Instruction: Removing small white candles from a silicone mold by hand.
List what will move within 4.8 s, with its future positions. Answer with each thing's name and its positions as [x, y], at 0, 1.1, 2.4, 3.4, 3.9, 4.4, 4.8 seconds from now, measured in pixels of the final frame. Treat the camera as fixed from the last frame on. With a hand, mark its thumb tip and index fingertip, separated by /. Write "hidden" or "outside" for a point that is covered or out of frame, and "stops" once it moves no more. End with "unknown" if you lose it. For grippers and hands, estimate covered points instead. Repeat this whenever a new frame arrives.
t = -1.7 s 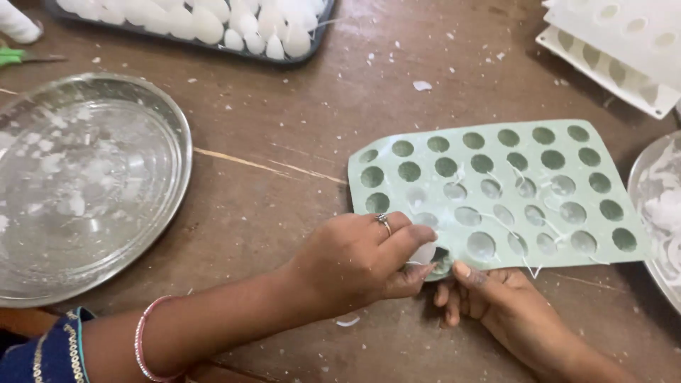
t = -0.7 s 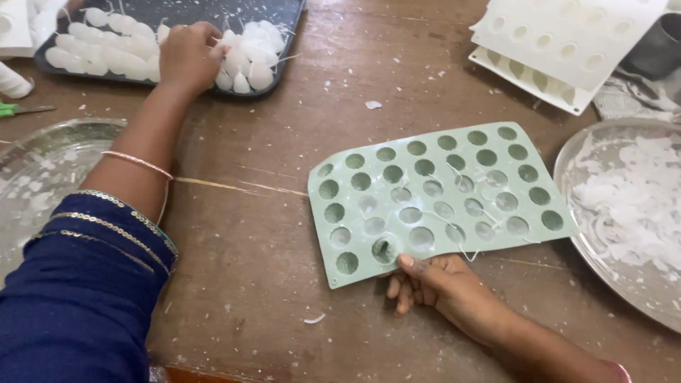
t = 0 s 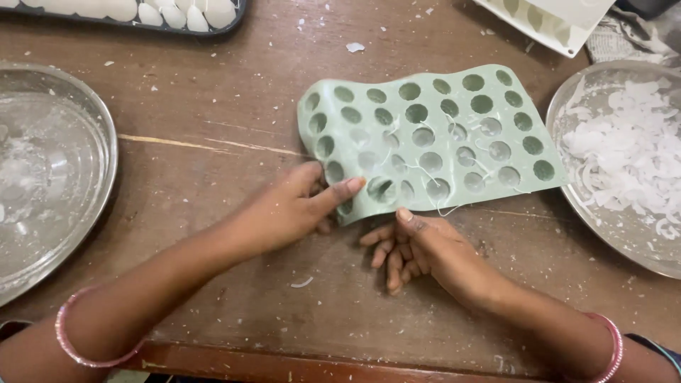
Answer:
green silicone mold: [426, 144] [408, 168] [392, 150] [392, 162] [376, 149] [384, 158] [375, 166]
small white candle: [408, 191] [377, 204] [406, 210] [437, 223] [405, 287] [408, 246] [413, 262]
small white candle: [437, 189] [426, 202] [431, 189] [414, 210] [385, 194] [403, 199] [393, 211]
small white candle: [475, 182] [465, 207] [460, 186] [436, 191] [423, 193] [444, 199] [441, 208]
small white candle: [509, 177] [488, 219] [487, 181] [470, 188] [461, 192] [478, 201] [479, 213]
left hand: [360, 193]/[336, 210] [367, 209]/[371, 258] [381, 225]/[380, 259] [382, 236]/[383, 266] [369, 213]/[365, 234] [377, 226]/[386, 248] [348, 207]/[379, 251]
right hand: [404, 205]/[368, 243] [401, 226]/[386, 242] [421, 182]/[383, 199] [434, 226]/[448, 204] [398, 258]/[398, 289] [428, 199]/[395, 234] [413, 229]/[411, 274]

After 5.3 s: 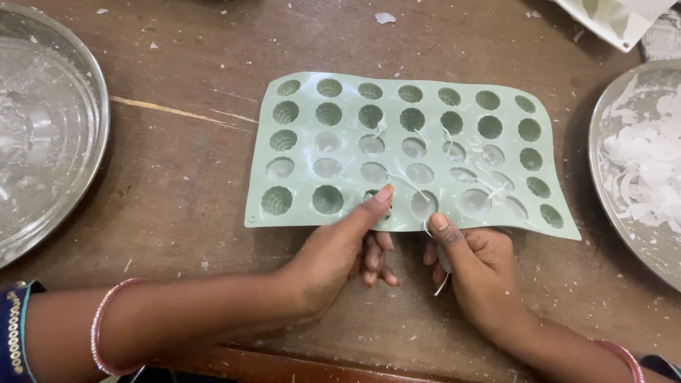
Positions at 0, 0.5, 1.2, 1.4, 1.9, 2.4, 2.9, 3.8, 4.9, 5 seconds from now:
green silicone mold: [411, 151] [412, 148] [412, 163] [409, 162] [412, 162] [404, 155] [407, 162] [393, 164] [398, 168] [400, 170]
small white candle: [445, 259] [446, 258] [448, 257] [449, 254] [454, 254] [458, 254] [460, 265] [465, 287] [459, 284] [460, 285]
small white candle: [424, 203] [425, 199] [419, 218] [420, 218] [428, 221] [425, 216] [435, 230] [458, 255] [453, 264] [456, 264]
small white candle: [475, 202] [473, 196] [471, 211] [469, 211] [478, 211] [465, 203] [461, 205] [453, 209] [435, 225] [436, 227]
small white candle: [515, 209] [511, 202] [517, 211] [516, 212] [528, 211] [507, 208] [504, 209] [498, 209] [491, 221] [492, 223]
left hand: [380, 191]/[388, 243] [393, 194]/[397, 254] [413, 228]/[417, 271] [408, 219]/[420, 251] [407, 219]/[425, 241] [398, 213]/[418, 241] [411, 224]/[413, 262] [389, 234]/[403, 248] [417, 226]/[422, 250] [417, 226]/[422, 246]
right hand: [438, 221]/[430, 266] [439, 223]/[435, 257] [440, 224]/[428, 246] [440, 219]/[432, 226] [455, 210]/[440, 215] [455, 223]/[437, 253] [439, 256]/[437, 207] [479, 219]/[437, 256] [460, 229]/[428, 269] [463, 220]/[435, 269]

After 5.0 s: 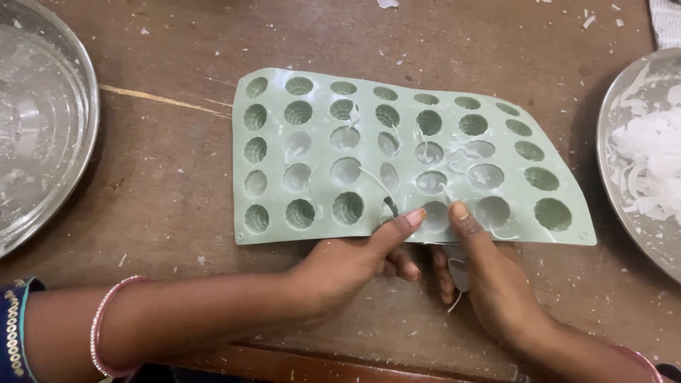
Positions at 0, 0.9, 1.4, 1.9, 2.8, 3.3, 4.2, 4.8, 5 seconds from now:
green silicone mold: [399, 157] [400, 155] [401, 156] [401, 157] [374, 145] stops
small white candle: [459, 273] [473, 273] [476, 277] [476, 277] hidden hidden hidden hidden hidden
small white candle: [454, 253] [468, 251] [470, 254] [470, 255] [474, 256] [476, 257] [503, 242] [494, 254] [507, 246]
small white candle: [435, 216] [435, 220] [437, 222] [443, 220] [432, 197] [442, 214] [474, 213] [462, 233] [470, 226]
small white candle: [492, 212] [485, 215] [484, 217] [483, 218] [451, 219] hidden hidden [455, 201] [454, 199]
left hand: [416, 214]/[420, 235] [409, 216]/[420, 223] [408, 217]/[422, 217] [410, 221]/[430, 231] [397, 199]/[398, 229] [404, 224]/[399, 245] [385, 222]/[394, 235] [425, 255]/[427, 227] [422, 250]/[419, 239]
right hand: [462, 209]/[433, 258] [463, 206]/[444, 229] [465, 211]/[444, 229] [460, 215]/[438, 227] [424, 278]/[428, 305] [436, 253]/[439, 198] [458, 218]/[495, 194] [461, 241]/[476, 205] [471, 230]/[460, 210]

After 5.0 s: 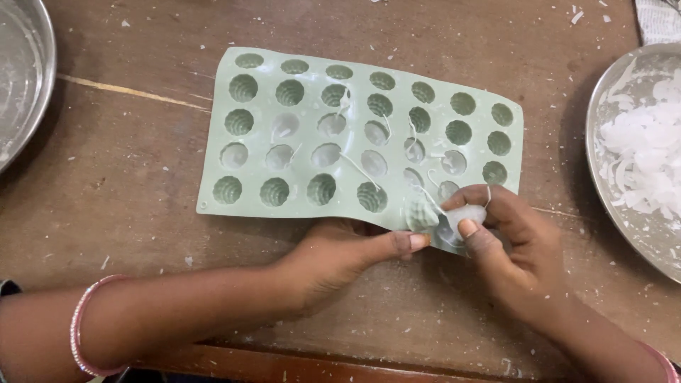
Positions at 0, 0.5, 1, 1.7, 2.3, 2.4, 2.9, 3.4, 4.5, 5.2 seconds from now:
green silicone mold: [371, 138] [375, 143] [376, 138] [362, 142] [369, 135] [368, 136] [368, 127] [359, 132] [354, 123] [351, 124]
small white candle: [502, 239] [533, 221] [503, 234] [464, 250] [477, 240] [474, 243] [477, 239] hidden hidden hidden
small white candle: [465, 219] [507, 201] [461, 282] [454, 225] [469, 221] [467, 222] [471, 215] [459, 233] [460, 237] [465, 230]
small white candle: [449, 193] [456, 224] [446, 224] [457, 199] [465, 181] [460, 182] [463, 177] [453, 184] [439, 194] [434, 194]
left hand: [417, 243]/[414, 234] [420, 243]/[415, 241] [417, 220]/[426, 212] [399, 204]/[417, 227] [398, 210]/[407, 222] [400, 204]/[408, 219] [464, 242]/[452, 267] [422, 184]/[444, 228] [413, 192]/[426, 215] [405, 193]/[421, 203]
right hand: [466, 224]/[455, 204] [528, 191]/[485, 195] [448, 286]/[439, 293] [474, 212]/[443, 184] [499, 201]/[458, 191] [496, 199]/[457, 196] [507, 178]/[457, 175] [472, 196]/[441, 221] [464, 185]/[442, 208] [456, 185]/[445, 220]

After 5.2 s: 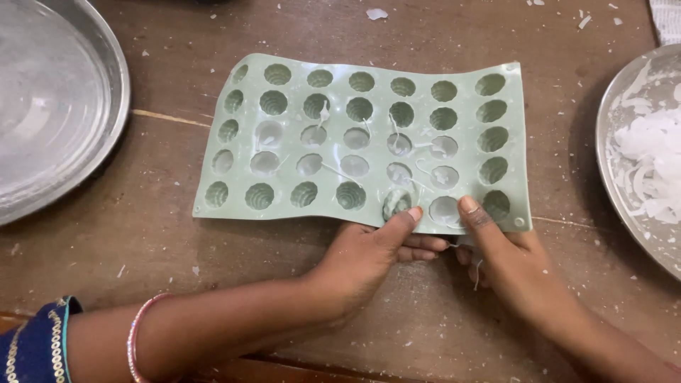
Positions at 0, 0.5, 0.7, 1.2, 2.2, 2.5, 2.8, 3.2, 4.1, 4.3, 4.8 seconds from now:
green silicone mold: [362, 144] [367, 142] [371, 144] [358, 142] [355, 145] [357, 144] [357, 148] [359, 158] [365, 166] [368, 171] [351, 165]
small white candle: [478, 247] [482, 241] [489, 246] [483, 248] [493, 260] [502, 257] [506, 259] [500, 264] hidden hidden hidden
small white candle: [446, 211] [453, 206] [462, 209] [448, 207] [454, 230] [464, 232] [473, 239] [472, 249] [454, 179] [330, 53] hidden
left hand: [416, 210]/[433, 219] [416, 209]/[429, 237] [423, 210]/[431, 245] [414, 208]/[429, 229] [419, 224]/[421, 263] [417, 221]/[431, 247] [418, 223]/[431, 241] [419, 224]/[427, 234] [423, 233]/[435, 240] [425, 241]/[433, 251] [419, 239]/[428, 247]
right hand: [468, 201]/[459, 237] [481, 197]/[456, 208] [489, 198]/[462, 212] [471, 204]/[450, 219] [450, 251]/[464, 207] [457, 252]/[475, 212] [463, 254]/[485, 219] [459, 259]/[487, 225] [459, 186]/[450, 166] [336, 59]/[335, 58] [201, 1]/[235, 25]

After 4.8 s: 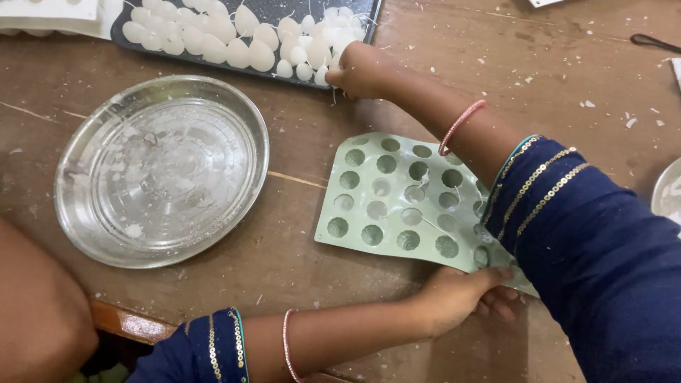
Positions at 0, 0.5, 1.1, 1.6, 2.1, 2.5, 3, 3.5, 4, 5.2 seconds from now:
green silicone mold: [438, 202] [442, 199] [438, 194] [438, 199] [447, 203] [451, 202] [449, 199] [454, 199] [448, 201] [454, 205]
left hand: [505, 269]/[511, 278] [504, 261]/[512, 270] [502, 263]/[510, 282] [503, 265]/[509, 285] [539, 341]/[499, 362] [511, 257]/[480, 260] [477, 223]/[470, 212] [489, 248]/[476, 232] [479, 276]/[474, 239] [483, 255]/[470, 219]
right hand: [331, 77]/[351, 93] [369, 102]/[391, 105] [327, 32]/[339, 23] [327, 22]/[334, 24] [498, 168]/[500, 142] [564, 197]/[578, 166] [517, 309]/[521, 263] [523, 273]/[515, 240] [519, 276]/[511, 255] [518, 258]/[516, 233]

